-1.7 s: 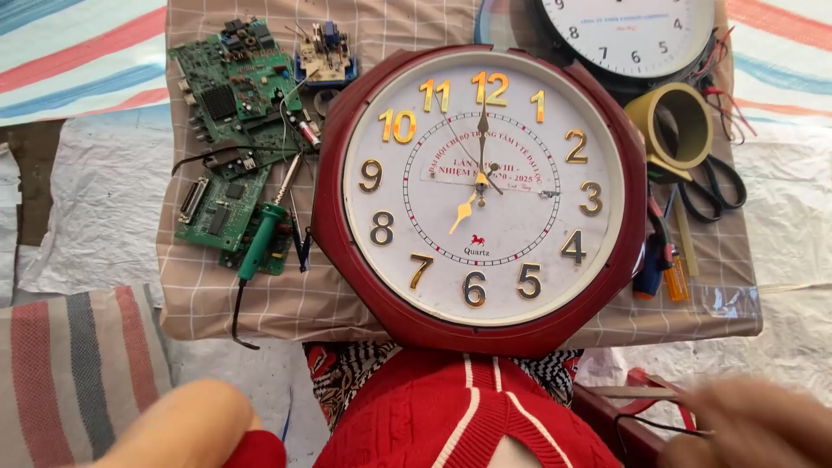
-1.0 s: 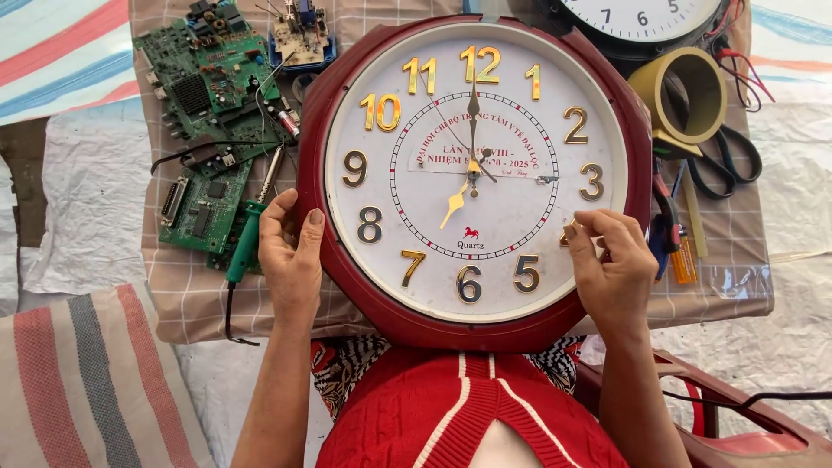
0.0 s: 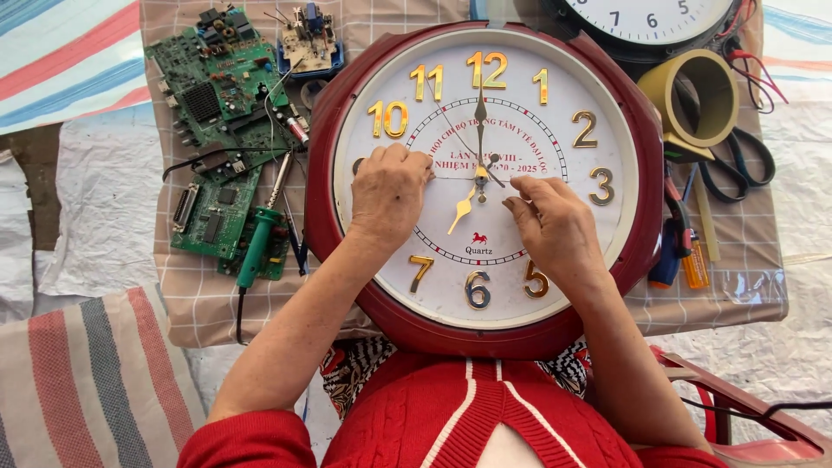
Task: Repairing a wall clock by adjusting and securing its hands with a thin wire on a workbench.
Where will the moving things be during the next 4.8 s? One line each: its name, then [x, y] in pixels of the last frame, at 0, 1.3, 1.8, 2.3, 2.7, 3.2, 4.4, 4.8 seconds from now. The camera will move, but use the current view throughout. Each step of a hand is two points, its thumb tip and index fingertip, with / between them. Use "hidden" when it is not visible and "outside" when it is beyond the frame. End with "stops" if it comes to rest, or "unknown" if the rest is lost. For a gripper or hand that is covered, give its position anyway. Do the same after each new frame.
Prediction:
thin red second hand: [477, 152] [477, 152] [495, 176] [502, 181] [489, 160] [466, 121] [490, 204] [496, 189]
small piece of thin wire: hidden [502, 227] [535, 214] [537, 213] [537, 214] [533, 216] hidden hidden
left hand: [428, 172]/[425, 165] [497, 218]/[499, 211] [483, 160]/[486, 168] [487, 172]/[486, 170] [492, 168]/[489, 164] [456, 129]/[465, 117] [458, 174]/[460, 156] [468, 160]/[467, 149]
right hand: [513, 197]/[515, 181] [515, 234]/[511, 235] [545, 217]/[539, 211] [545, 214]/[537, 208] [545, 216]/[537, 210] [543, 216]/[534, 210] [525, 230]/[518, 222] [526, 210]/[521, 208]

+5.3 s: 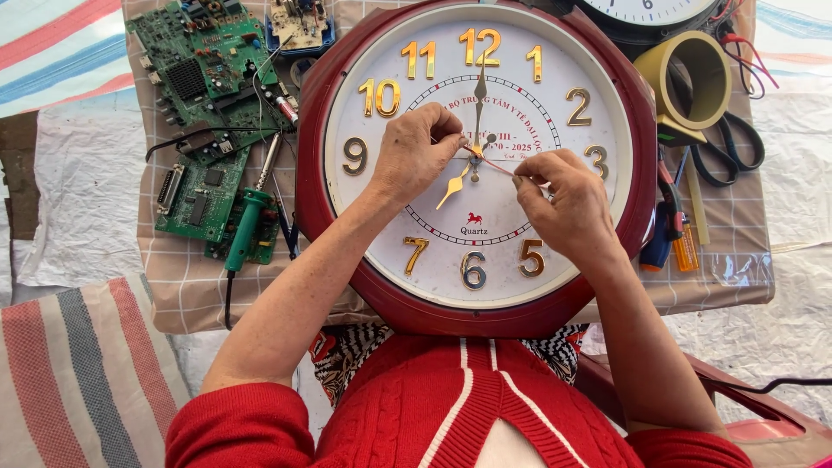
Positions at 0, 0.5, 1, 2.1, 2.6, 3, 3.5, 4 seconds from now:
thin red second hand: [494, 165] [482, 160] [469, 153] [468, 154] [467, 152] [467, 148] [482, 164] [491, 221]
small piece of thin wire: hidden [483, 148] [474, 154] [473, 155] [473, 153] [472, 147] [492, 166] [497, 220]
left hand: [459, 139]/[462, 131] [454, 140]/[457, 132] [455, 140]/[458, 132] [458, 141]/[458, 136] [459, 143]/[458, 138] [459, 143]/[459, 139] [463, 153]/[465, 140] [478, 218]/[477, 210]
right hand: [521, 179]/[517, 173] [493, 154]/[492, 147] [480, 159]/[477, 152] [477, 161]/[472, 154] [483, 157]/[474, 152] [485, 149]/[475, 147] [502, 171]/[498, 170] [507, 225]/[503, 215]

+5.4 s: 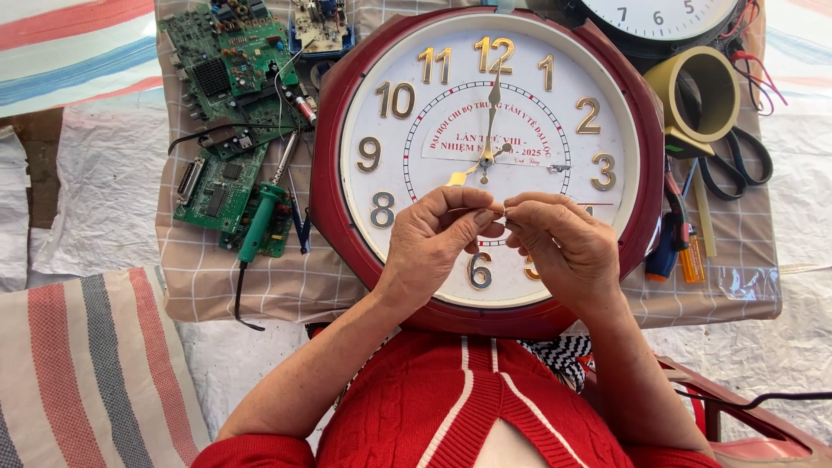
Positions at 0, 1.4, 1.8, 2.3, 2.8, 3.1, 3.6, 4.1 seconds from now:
thin red second hand: [510, 211] [515, 188] [517, 191] [525, 196] [523, 204] [520, 208] [527, 205] [531, 207]
small piece of thin wire: [504, 212] [511, 188] [515, 194] [519, 198] [518, 206] [515, 210] [519, 210] [524, 214]
left hand: [491, 213]/[490, 202] [499, 190]/[498, 181] [507, 199]/[507, 187] [511, 208]/[511, 197] [508, 209]/[502, 193] [510, 215]/[501, 201] [509, 213]/[494, 203] [512, 216]/[496, 208]
right hand: [514, 220]/[510, 216] [518, 194]/[519, 194] [520, 201]/[525, 193] [524, 208]/[525, 197] [528, 218]/[524, 207] [524, 219]/[524, 209] [521, 217]/[529, 210] [526, 219]/[533, 214]

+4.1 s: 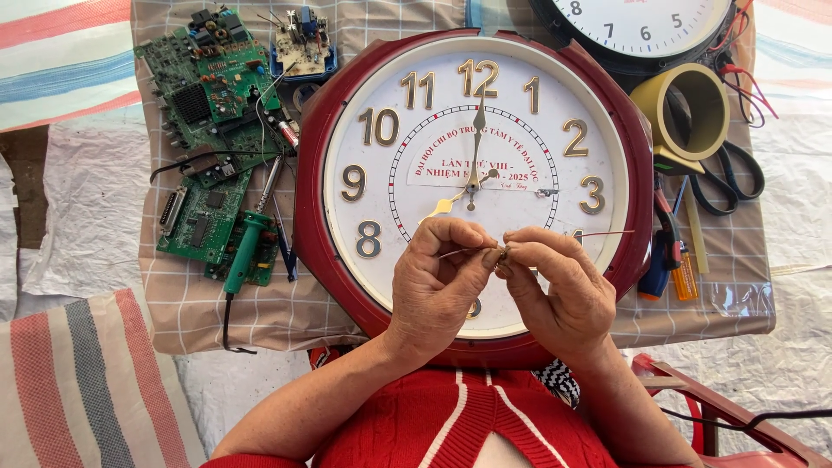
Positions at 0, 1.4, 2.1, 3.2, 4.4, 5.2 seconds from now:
thin red second hand: [510, 244] [504, 253] [504, 260] [499, 257] [495, 248] [488, 284]
small piece of thin wire: [503, 251] [498, 255] [509, 259] [502, 254] [494, 248] [487, 259]
left hand: [491, 253]/[474, 245] [492, 262]/[482, 261] [501, 263]/[498, 252] [488, 255]/[493, 241] [485, 252]/[485, 229] [485, 265]/[485, 243]
right hand: [505, 256]/[511, 253] [507, 266]/[511, 263] [516, 264]/[513, 259] [508, 255]/[499, 254] [498, 263]/[504, 248] [493, 273]/[492, 259]

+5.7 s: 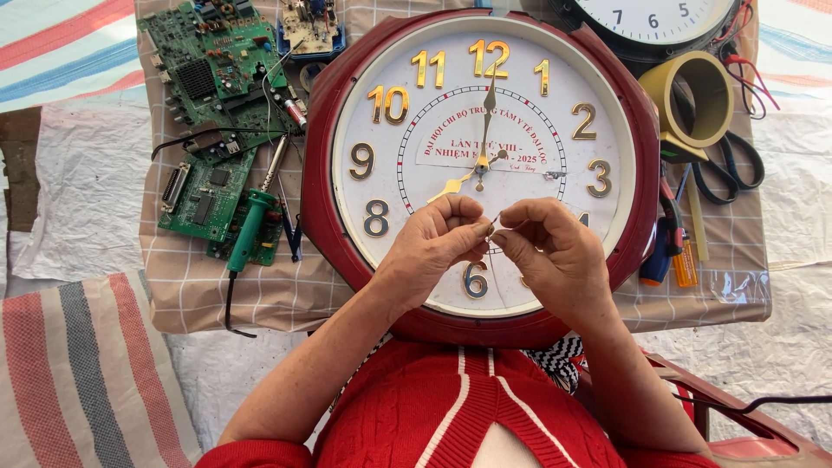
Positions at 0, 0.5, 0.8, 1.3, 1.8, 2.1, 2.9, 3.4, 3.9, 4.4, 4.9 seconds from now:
thin red second hand: [491, 250] [486, 210] [486, 210] [501, 231] [484, 163] [481, 162] [479, 164] [479, 166] [493, 185] [484, 173] [497, 191]
gold minute hand: [489, 104] [489, 104] [489, 104] [489, 104] [489, 104] [489, 104] [489, 104] [489, 104] [496, 105] [495, 106] [514, 106]
gold hour hand: [452, 186] [452, 186] [452, 186] [452, 186] [452, 186] [452, 186] [452, 186] [450, 181] [448, 177] [446, 173] [444, 171]
small piece of thin wire: [491, 230] [482, 221] [481, 221] [492, 199] hidden hidden hidden hidden hidden hidden hidden
left hand: [486, 226]/[482, 213] [478, 213]/[472, 203] [478, 211]/[472, 202] [474, 204]/[466, 194] [440, 196]/[434, 184] [439, 198]/[434, 188] [452, 211]/[451, 196] [456, 181]/[472, 169] [464, 188]/[473, 183] [432, 185]/[433, 167] [428, 182]/[427, 166]
right hand: [499, 235]/[507, 219] [481, 238]/[494, 221] [487, 231]/[491, 217] [498, 214]/[500, 200] [498, 172]/[489, 165] [496, 173]/[483, 168] [491, 178]/[478, 169] [502, 176]/[481, 167] [505, 172]/[479, 165] [485, 169]/[480, 168] [484, 164]/[492, 168]

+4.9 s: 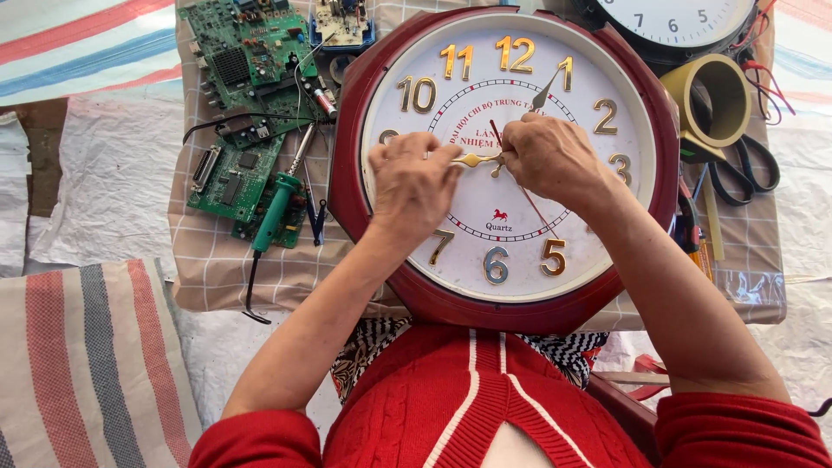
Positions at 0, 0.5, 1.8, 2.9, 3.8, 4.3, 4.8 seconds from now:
thin red second hand: [520, 182] [513, 187] [513, 190] [517, 191] [491, 193] [477, 188] hidden
gold hour hand: [471, 160] [489, 162] [491, 164] [492, 164] [492, 164] [491, 165] [486, 167]
left hand: [454, 170]/[454, 154] [493, 201]/[498, 182] [488, 205]/[494, 175] [485, 203]/[493, 170] [482, 201]/[492, 177] [469, 199]/[488, 179] [472, 200]/[497, 176]

